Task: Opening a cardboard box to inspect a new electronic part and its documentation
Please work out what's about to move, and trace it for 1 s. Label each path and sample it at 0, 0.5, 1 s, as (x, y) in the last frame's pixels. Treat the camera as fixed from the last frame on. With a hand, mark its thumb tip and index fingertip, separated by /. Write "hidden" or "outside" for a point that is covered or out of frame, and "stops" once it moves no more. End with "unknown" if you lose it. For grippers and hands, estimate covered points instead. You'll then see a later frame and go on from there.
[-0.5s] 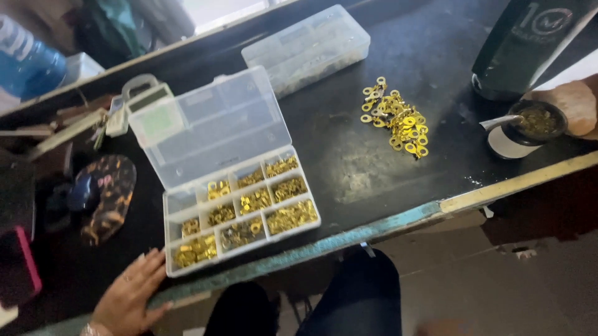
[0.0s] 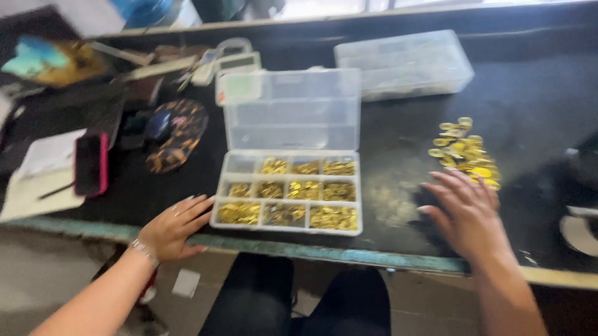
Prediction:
right hand: (424, 212)/(425, 187) (464, 187)/(456, 179) (462, 189)/(481, 164)

